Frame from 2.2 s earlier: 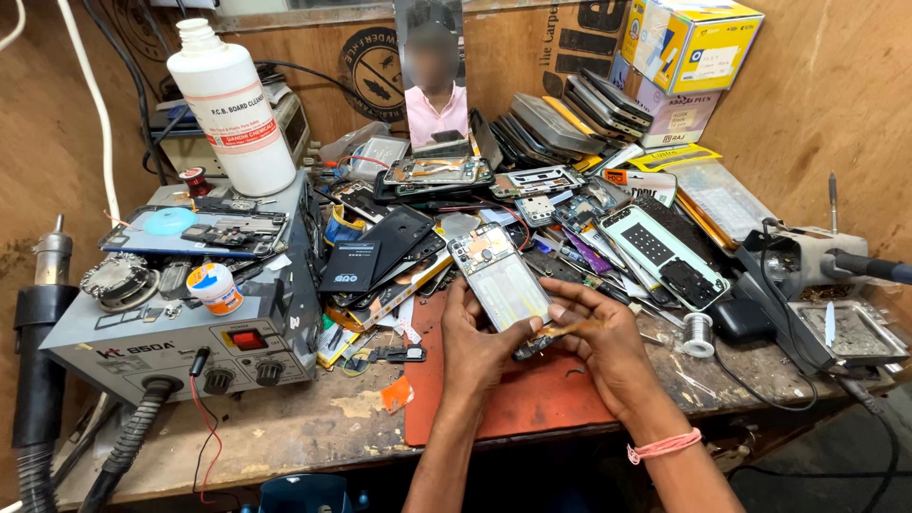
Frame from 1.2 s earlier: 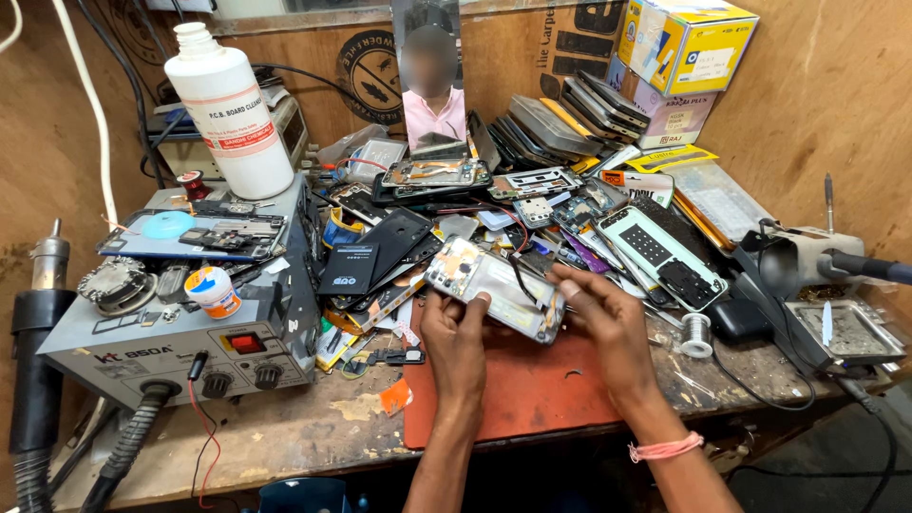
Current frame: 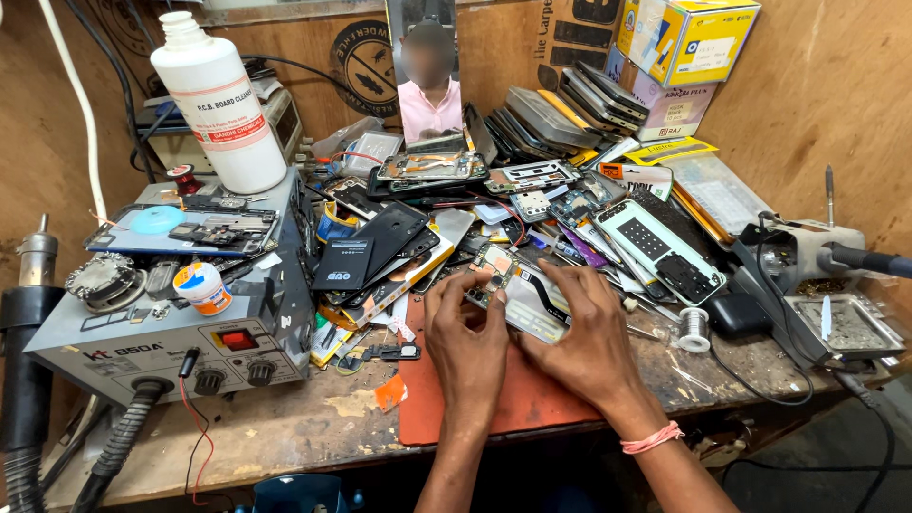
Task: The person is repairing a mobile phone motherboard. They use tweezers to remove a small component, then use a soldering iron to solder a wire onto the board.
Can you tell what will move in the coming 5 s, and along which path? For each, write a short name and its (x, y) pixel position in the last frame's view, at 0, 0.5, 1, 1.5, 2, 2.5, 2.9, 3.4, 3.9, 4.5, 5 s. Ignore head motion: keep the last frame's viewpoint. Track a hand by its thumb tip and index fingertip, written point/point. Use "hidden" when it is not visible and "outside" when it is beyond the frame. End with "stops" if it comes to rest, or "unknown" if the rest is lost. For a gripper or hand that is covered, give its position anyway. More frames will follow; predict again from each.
left hand: (500, 294)/(487, 276) (494, 287)/(483, 278) (474, 289)/(483, 281) (485, 299)/(477, 273) (491, 296)/(486, 290) (485, 312)/(490, 304) (486, 327)/(495, 310) stops
right hand: (530, 331)/(545, 260) (526, 335)/(541, 264) (524, 330)/(556, 242) (524, 325)/(556, 244) (530, 327)/(556, 244) (532, 330)/(554, 250) (534, 332)/(552, 254) (531, 329)/(552, 260) stops

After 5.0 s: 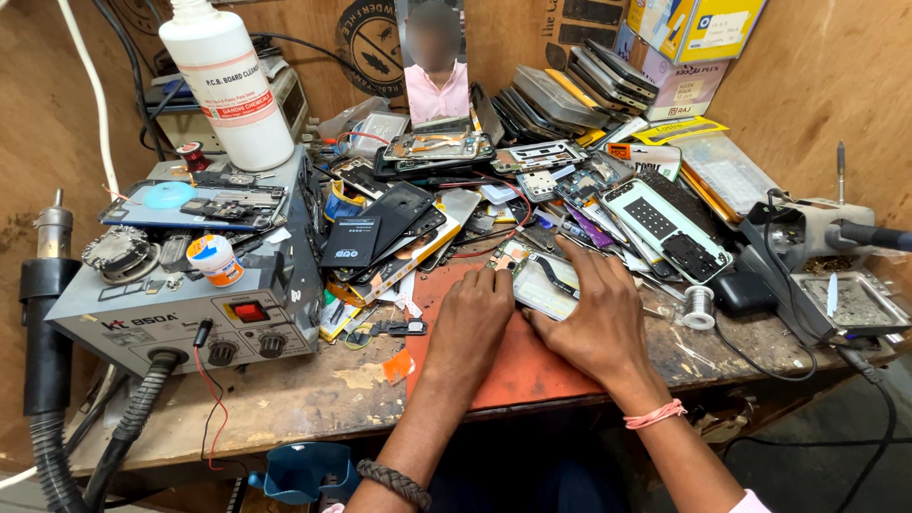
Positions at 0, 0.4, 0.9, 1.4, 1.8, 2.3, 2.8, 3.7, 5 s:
opened silver phone chassis: (539, 281) (538, 281) (536, 281) (535, 280) (536, 280) (529, 276) (527, 273) (522, 272) (479, 264)
small motherboard with copper shielding: (510, 259) (511, 260) (508, 261) (506, 261) (507, 260) (501, 261) (498, 256) (489, 252) (439, 246)
left hand: (488, 306)/(497, 288) (489, 303)/(496, 288) (487, 283)/(487, 278) (501, 281)/(487, 281) (495, 281)/(488, 273) (435, 277)/(429, 273) (452, 268)/(447, 260) (502, 274)/(474, 251) (449, 253)/(427, 241)
right hand: (538, 310)/(561, 238) (537, 310)/(562, 238) (536, 312)/(563, 239) (535, 313)/(563, 238) (535, 314)/(564, 238) (529, 312)/(564, 235) (530, 314)/(558, 226) (527, 310)/(545, 230) (580, 292)/(583, 276)

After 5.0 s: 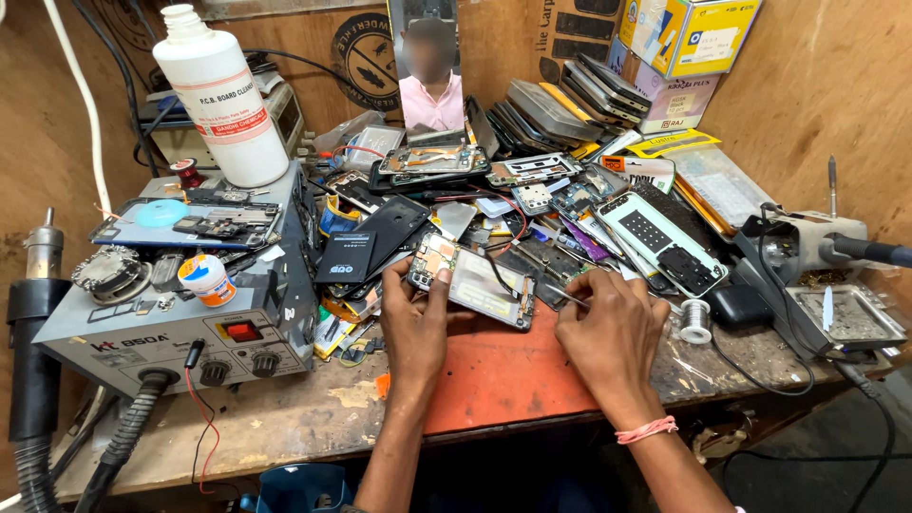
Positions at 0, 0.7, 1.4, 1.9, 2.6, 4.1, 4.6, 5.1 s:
opened silver phone chassis: (473, 282) (479, 284) (484, 285) (484, 284) (491, 285) (494, 281) (501, 282) (513, 289)
small motherboard with copper shielding: (433, 264) (447, 268) (450, 266) (451, 266) (454, 262) (457, 256) (463, 258) (472, 264)
metal tweezers: (576, 301) (526, 304) (519, 288) (520, 279) (515, 239) (491, 202) (483, 174) (476, 150)
left hand: (443, 271)/(422, 259) (440, 279)/(449, 261) (437, 277)/(450, 257) (435, 279)/(450, 256) (436, 271)/(450, 250) (441, 264)/(450, 239) (455, 268)/(454, 242) (482, 284)/(467, 245)
right hand: (574, 310)/(576, 293) (520, 311)/(510, 289) (524, 296)/(524, 282) (510, 280)/(514, 270) (510, 249)/(510, 235) (486, 215)/(479, 211) (453, 195)/(463, 193) (462, 215)/(462, 218)

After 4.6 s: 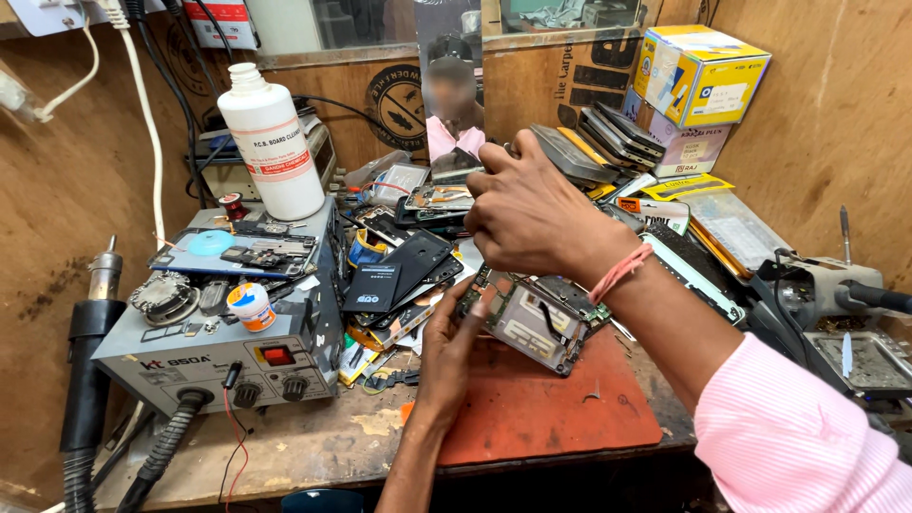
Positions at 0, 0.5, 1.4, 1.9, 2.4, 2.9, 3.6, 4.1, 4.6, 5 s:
opened silver phone chassis: (527, 318) (538, 325) (497, 315) (488, 308) (490, 313) (507, 306) (516, 309) stops
small motherboard with copper shielding: (490, 294) (498, 300) (463, 285) (451, 278) (463, 280) (486, 269) (512, 273) stops
metal tweezers: (513, 216) (505, 193) (558, 264) (590, 296) (594, 295) (586, 325) (611, 241) stops
left hand: (483, 303)/(481, 278) (509, 320)/(493, 281) (467, 301)/(458, 282) (453, 297)/(447, 279) (463, 301)/(462, 285) (501, 316)/(489, 280) (506, 319)/(504, 284) stops
right hand: (485, 235)/(493, 233) (491, 253)/(491, 256) (561, 277)/(554, 265) (586, 302)/(577, 290) (588, 294)/(577, 294) (569, 319)/(556, 311) (594, 246)/(577, 237) stops

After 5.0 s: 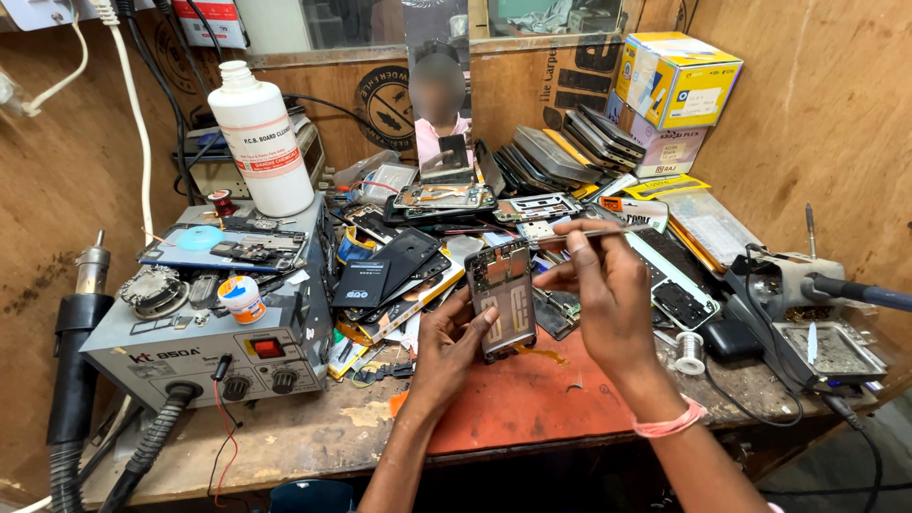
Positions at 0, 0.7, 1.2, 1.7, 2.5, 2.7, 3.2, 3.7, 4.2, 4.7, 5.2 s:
opened silver phone chassis: (503, 301) (506, 301) (510, 304) (495, 297) (487, 305) (483, 305) (489, 309) (492, 312) (492, 318) (493, 320) (508, 336)
small motherboard with copper shielding: (502, 266) (506, 269) (512, 274) hidden hidden hidden hidden (562, 305) (558, 315) (557, 320) (565, 320)
metal tweezers: (587, 234) (583, 196) (573, 193) (563, 234) hidden hidden hidden hidden hidden hidden hidden
left hand: (495, 310)/(493, 278) (498, 312)/(499, 282) (500, 318)/(503, 288) (487, 307)/(483, 276) (482, 312)/(479, 290) (479, 311)/(478, 291) (472, 305)/(474, 297) (477, 305)/(479, 294) (481, 313)/(432, 281) (480, 318)/(426, 287) (481, 315)/(457, 296)
right hand: (579, 233)/(557, 232) (569, 204)/(555, 218) (564, 197)/(554, 223) (556, 240)/(542, 257) (591, 293)/(617, 292) (522, 339)/(542, 312) (552, 332)/(545, 310) (580, 307)/(567, 301) (562, 321)/(560, 302) (562, 321)/(561, 307) (556, 321)/(564, 314)

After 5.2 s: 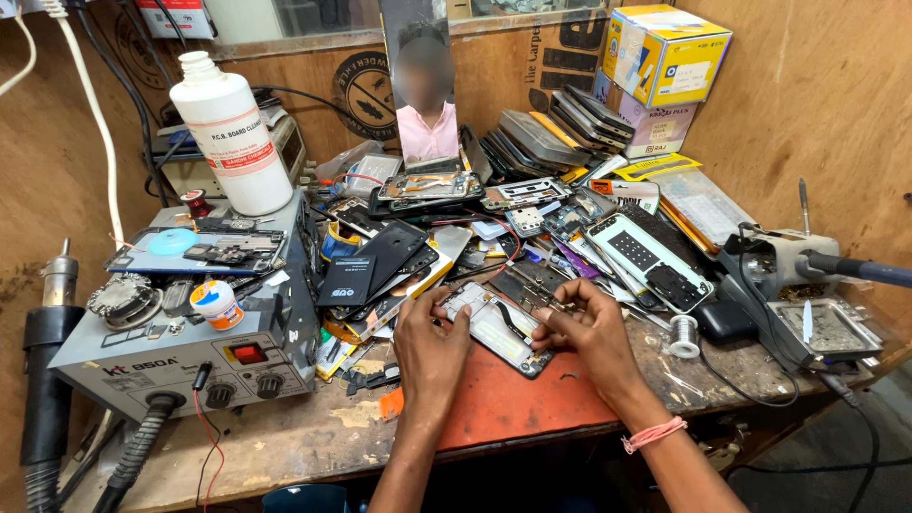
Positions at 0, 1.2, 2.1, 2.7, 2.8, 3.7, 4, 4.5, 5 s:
opened silver phone chassis: (496, 328) (510, 340) stops
small motherboard with copper shielding: (553, 309) (505, 312) (515, 313) (517, 316) (516, 316) (519, 320) (520, 326) stops
left hand: (468, 308)/(443, 289) (489, 315)/(497, 289) (503, 325)/(494, 294) (498, 319)/(493, 312) (499, 319)/(492, 311) (504, 323)/(494, 314) (504, 324)/(497, 317) (488, 309)/(496, 315) (495, 315)/(494, 318)
right hand: (544, 311)/(552, 303) (536, 311)/(528, 300) (533, 317)/(530, 312) (533, 321)/(531, 314) (532, 321)/(530, 314) (531, 325)/(530, 317) (522, 332)/(521, 322) stops

